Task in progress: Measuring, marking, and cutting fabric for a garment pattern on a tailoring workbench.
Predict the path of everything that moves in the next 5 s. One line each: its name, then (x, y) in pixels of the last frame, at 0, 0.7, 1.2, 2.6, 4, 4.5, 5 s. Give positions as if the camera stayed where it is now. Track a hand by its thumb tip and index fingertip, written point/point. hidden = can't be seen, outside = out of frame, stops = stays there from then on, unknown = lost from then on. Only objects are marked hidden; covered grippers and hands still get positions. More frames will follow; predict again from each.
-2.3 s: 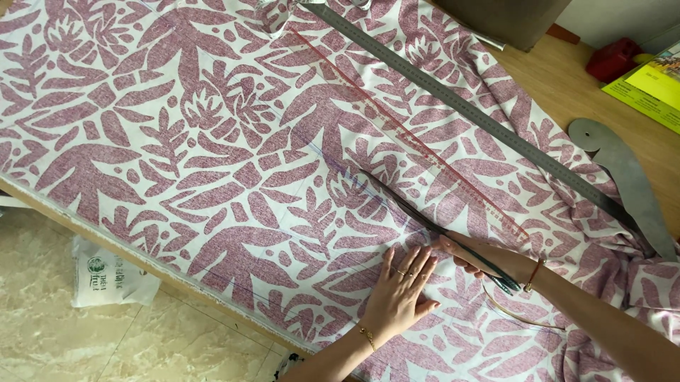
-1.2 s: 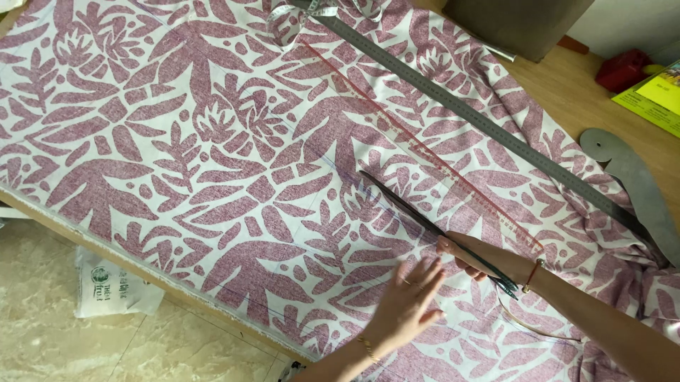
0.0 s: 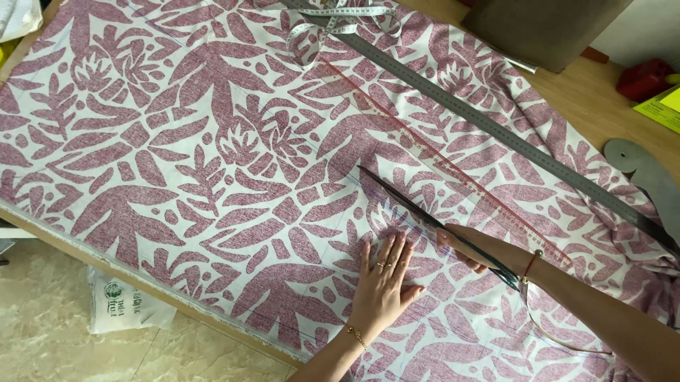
large dark-handled tailor's scissors: (433, 224) (417, 204) (404, 190) (378, 163) (355, 147) (342, 131) (325, 113)
left hand: (426, 289)/(410, 241) (428, 285)/(410, 237) (427, 283)/(411, 236) (428, 280)/(412, 234) (339, 218)/(330, 168) (338, 214)/(332, 164) (339, 210)/(330, 159)
right hand: (440, 232)/(445, 252) (424, 214)/(431, 232) (409, 199)/(417, 217) (379, 168)/(393, 193) (355, 147)/(351, 158) (349, 132)/(346, 145) (328, 120)/(328, 135)

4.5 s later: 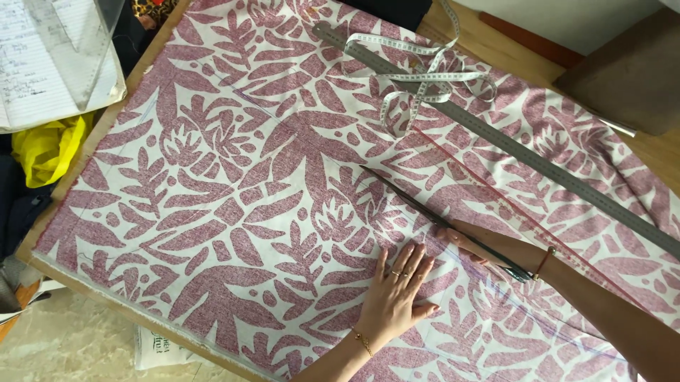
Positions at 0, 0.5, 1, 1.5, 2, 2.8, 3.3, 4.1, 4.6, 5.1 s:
large dark-handled tailor's scissors: (440, 222) (425, 206) (413, 196) (399, 186) (389, 176) (375, 163) (359, 149) (357, 147) (335, 153) (323, 150)
left hand: (437, 311)/(430, 257) (438, 307)/(430, 253) (439, 304)/(430, 253) (440, 304)/(431, 252) (442, 304)/(433, 251) (444, 303)/(434, 249) (446, 301)/(435, 248) (376, 245)/(359, 200) (307, 220)/(289, 166) (298, 220)/(279, 166)
right hand: (454, 228)/(440, 233) (434, 219)/(424, 225) (422, 210)/(417, 218) (405, 194)/(405, 213) (397, 179)/(390, 204) (377, 164)/(381, 191) (360, 148)/(365, 178) (358, 146)/(365, 174) (333, 156)/(338, 176) (322, 151)/(329, 175)

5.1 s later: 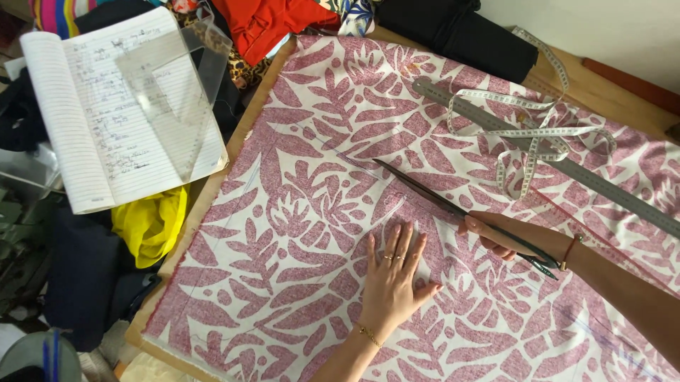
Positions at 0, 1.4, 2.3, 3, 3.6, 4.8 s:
large dark-handled tailor's scissors: (462, 214) (404, 163) (380, 142) (357, 123) (340, 111) (314, 83)
right hand: (471, 220)/(463, 238) (423, 184)/(424, 202) (398, 166)/(406, 187) (382, 148)/(391, 177) (368, 138)/(382, 169) (336, 113)/(357, 145)

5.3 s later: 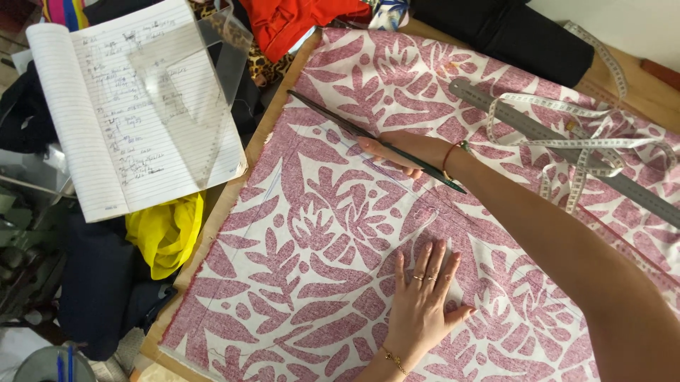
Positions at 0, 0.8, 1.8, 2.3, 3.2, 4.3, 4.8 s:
large dark-handled tailor's scissors: (370, 137) (475, 137) (542, 214) stops
pink leaf-print fabric (long remnant): (643, 228) outside outside outside outside stops
left hand: (472, 312)/(453, 252) (460, 311)/(442, 258) (573, 312)/(561, 262) (593, 280)/(574, 230) outside outside/(462, 347) outside/(434, 350)
right hand: (362, 139)/(382, 165) (462, 159)/(475, 122) outside outside outside outside outside

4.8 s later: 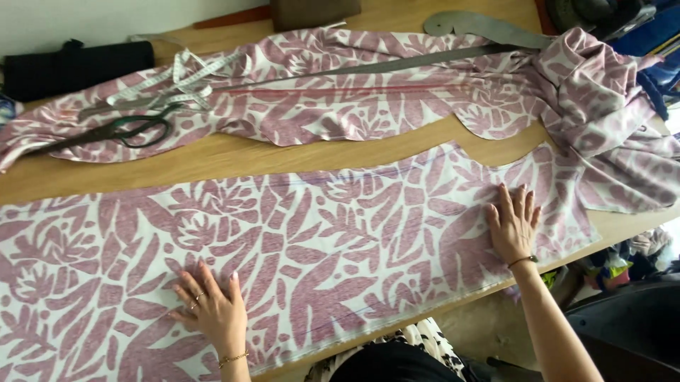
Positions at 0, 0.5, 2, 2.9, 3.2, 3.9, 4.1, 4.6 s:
left hand: (234, 277)/(201, 264) (401, 254)/(378, 225) (433, 236)/(415, 207) (442, 256)/(424, 236) (385, 294)/(363, 283) outside outside outside
right hand: (488, 210)/(504, 187) (541, 205)/(556, 183) (549, 213)/(576, 190) (461, 190)/(467, 165) (389, 240)/(376, 216) outside outside outside

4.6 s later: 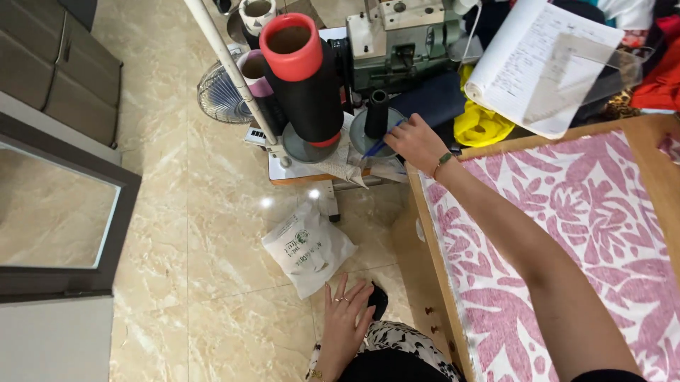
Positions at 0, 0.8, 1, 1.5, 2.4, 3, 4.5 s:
thin blue pen: (382, 141) (542, 172) (607, 230) (652, 370) outside outside outside
left hand: (371, 308)/(370, 289) (372, 298)/(379, 281) (367, 312)/(379, 297) (374, 329)/(394, 324) outside outside outside
right hand: (399, 142)/(393, 142) (552, 178)/(544, 167) (607, 241)/(604, 227) outside/(665, 372) outside outside outside

